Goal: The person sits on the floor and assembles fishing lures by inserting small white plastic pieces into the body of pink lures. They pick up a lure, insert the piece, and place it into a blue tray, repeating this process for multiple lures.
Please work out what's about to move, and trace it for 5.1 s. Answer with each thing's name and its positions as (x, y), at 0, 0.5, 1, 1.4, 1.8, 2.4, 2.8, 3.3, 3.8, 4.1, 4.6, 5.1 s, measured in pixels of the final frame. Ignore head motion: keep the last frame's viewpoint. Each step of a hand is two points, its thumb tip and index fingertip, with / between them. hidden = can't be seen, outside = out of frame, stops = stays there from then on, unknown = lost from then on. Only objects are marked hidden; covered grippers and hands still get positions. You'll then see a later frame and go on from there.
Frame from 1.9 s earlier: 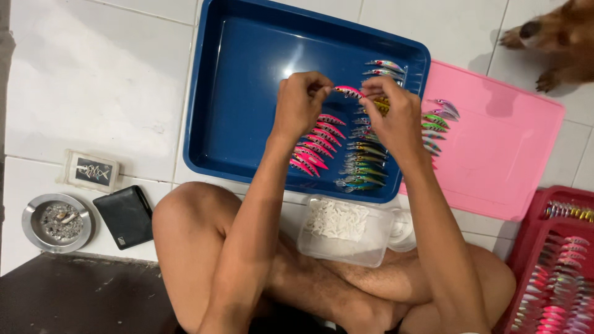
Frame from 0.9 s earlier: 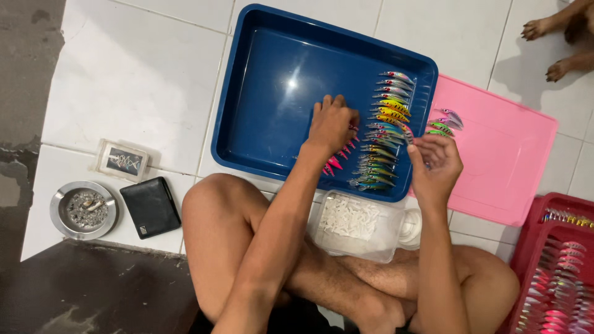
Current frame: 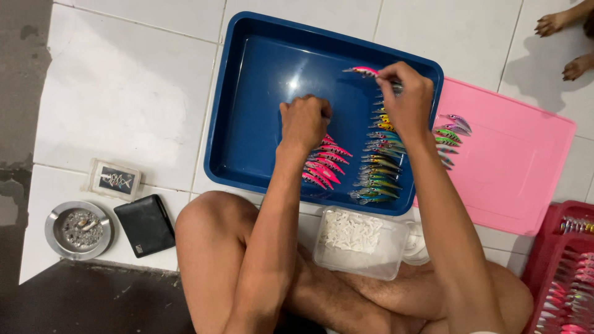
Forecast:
pink lure with black spots: (366, 71) (359, 66) (358, 65) (358, 66) (412, 73) (433, 178) (388, 169) (334, 123) stops
bright pink lure with black spots: (334, 128) (334, 128) (334, 128) (334, 128) (334, 128) (336, 140) (339, 128) (322, 99) (323, 94) (327, 92) (333, 88) (338, 86)
left hand: (322, 122)/(329, 119) (305, 128)/(315, 126) (304, 132)/(313, 127) (304, 135)/(314, 126) (305, 132)/(317, 127) (302, 135)/(314, 130) (308, 123)/(317, 123) (298, 111)/(301, 106) (300, 113)/(305, 106) (291, 116)/(306, 104) (298, 110)/(309, 92) (316, 108)/(312, 88)
right hand: (377, 78)/(378, 76) (372, 70)/(372, 70) (369, 72)/(372, 65) (369, 72)/(370, 64) (416, 87)/(427, 79) (431, 190)/(446, 187) (390, 175)/(400, 173) (346, 128)/(345, 126) (408, 90)/(406, 78) (405, 85)/(405, 73) (411, 85)/(410, 70) (416, 82)/(420, 63)

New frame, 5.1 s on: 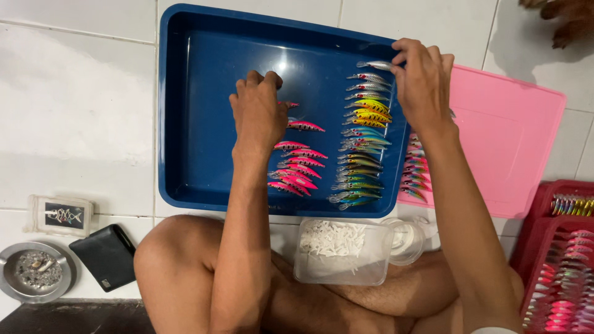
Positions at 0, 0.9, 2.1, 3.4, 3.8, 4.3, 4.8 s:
pink lure with black spots: (304, 125) (304, 125) (304, 125) (304, 125) (304, 125) (306, 131) (371, 65)
bright pink lure with black spots: (285, 105) (286, 106) (287, 106) (352, 70) (323, 105) (285, 81) (290, 94)
silver lure with red gills: (379, 65) (378, 61) (368, 78) stops
left hand: (284, 106)/(277, 84) (283, 106)/(278, 84) (282, 106)/(277, 83) (310, 97)/(307, 68) (307, 85)/(305, 88) (262, 65)/(267, 72) (272, 75)/(277, 83)
right hand: (393, 66)/(395, 45) (388, 67)/(393, 57) (377, 78)/(376, 66) (361, 74)/(364, 64) (330, 119)/(347, 96) (311, 134)/(314, 123) (381, 66)/(386, 61)

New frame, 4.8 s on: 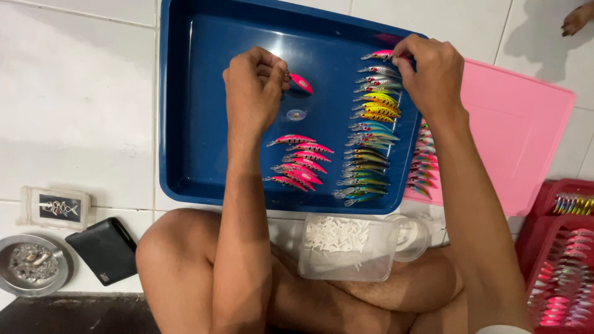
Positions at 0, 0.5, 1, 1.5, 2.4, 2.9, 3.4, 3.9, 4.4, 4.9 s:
pink lure with black spots: (382, 55) (381, 58) (382, 55) (382, 59) (388, 66) stops
bright pink lure with black spots: (300, 83) (300, 83) (301, 86) (301, 87) (388, 226) (371, 289) (360, 295) (347, 284) (342, 286) (341, 294)
left hand: (281, 62)/(286, 71) (281, 62)/(287, 70) (284, 66)/(289, 75) (285, 66)/(290, 75) (380, 191)/(386, 190) (364, 249)/(365, 257) (352, 245)/(355, 251) (354, 253)/(351, 261) stops
right hand: (392, 56)/(398, 51) (391, 59)/(395, 45) (385, 61)/(392, 42) (387, 65)/(392, 47) (384, 248)/(419, 230) (364, 310)/(373, 303) outside/(361, 302) outside/(345, 308) outside/(343, 300) outside/(345, 284)

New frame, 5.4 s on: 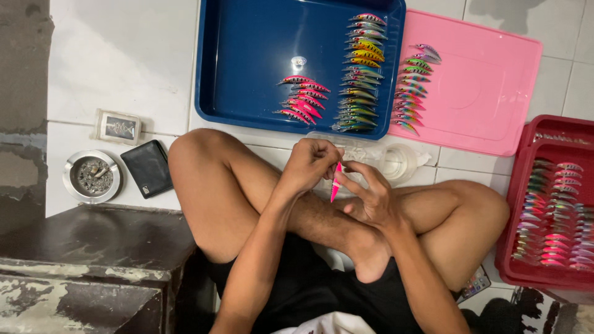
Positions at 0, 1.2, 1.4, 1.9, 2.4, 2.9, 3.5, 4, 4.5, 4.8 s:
bright pink lure with black spots: (336, 182) (342, 160) (345, 158) (346, 168) (346, 169) (345, 168) (366, 74) (372, 4) (370, 8) (369, 9)
left hand: (341, 153)/(341, 162) (336, 133)/(338, 142) (342, 136)/(344, 145) (344, 140)/(346, 150) (346, 139)/(348, 149) (342, 140)/(345, 150) (343, 58)/(350, 69) (354, 13)/(356, 4) (351, 13)/(356, 8) (349, 15)/(354, 12)
right hand: (345, 213)/(335, 173) (354, 159)/(344, 153) (344, 156)/(343, 165) (372, 179)/(361, 149) (364, 192)/(354, 144) (363, 209)/(347, 160) (373, 82)/(380, 68) (382, 5)/outside (382, 9)/(382, 2) (381, 9)/(381, 2)

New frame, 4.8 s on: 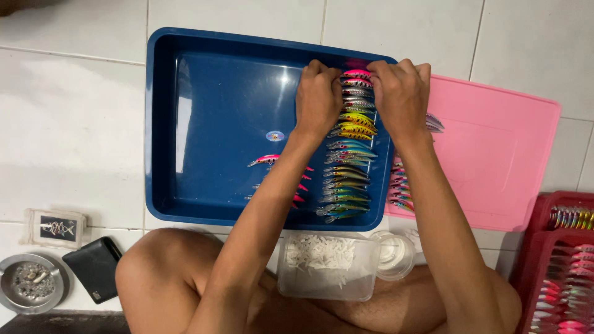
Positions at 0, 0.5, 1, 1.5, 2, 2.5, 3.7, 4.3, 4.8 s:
bright pink lure with black spots: (270, 159) (270, 159) (272, 157) (337, 292) (346, 289) (329, 274) (323, 295) (367, 136) (360, 97)
left hand: (334, 78)/(340, 72) (322, 87)/(315, 84) (260, 160)/(262, 153) (334, 286)/(340, 269) (342, 247)/(342, 249) (324, 241)/(329, 245) (328, 247)/(331, 254) (343, 120)/(335, 113) (345, 93)/(346, 92)
right hand: (372, 74)/(371, 69) (364, 98)/(360, 92) (339, 274)/(330, 270) (350, 301)/(368, 276) (346, 304)/(363, 288) (341, 323)/(336, 301) outside/(320, 286) (382, 147)/(390, 150) (377, 99)/(379, 93)

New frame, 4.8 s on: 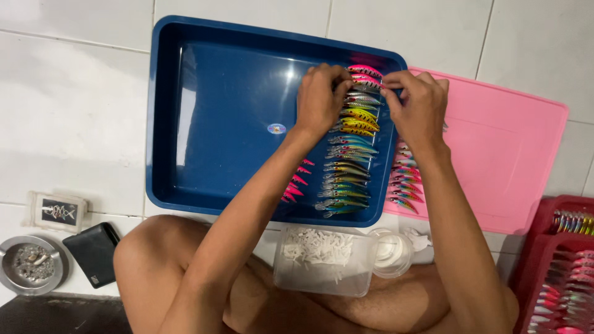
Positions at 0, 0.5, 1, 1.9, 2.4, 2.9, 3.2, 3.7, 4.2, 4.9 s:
left hand: (350, 83)/(351, 82) (346, 89)/(347, 85) (305, 83)/(298, 94) (343, 92)/(347, 84) (346, 83)/(350, 85) (341, 92)/(344, 88) (343, 92)/(344, 90) (339, 89)/(339, 83) (340, 93)/(341, 90) (338, 95)/(340, 90)
right hand: (382, 90)/(385, 83) (381, 95)/(379, 86) (393, 164)/(402, 188) (386, 111)/(385, 99) (379, 93)/(374, 83) (373, 91)/(374, 82) (373, 91)/(373, 78) (380, 95)/(378, 81) stops

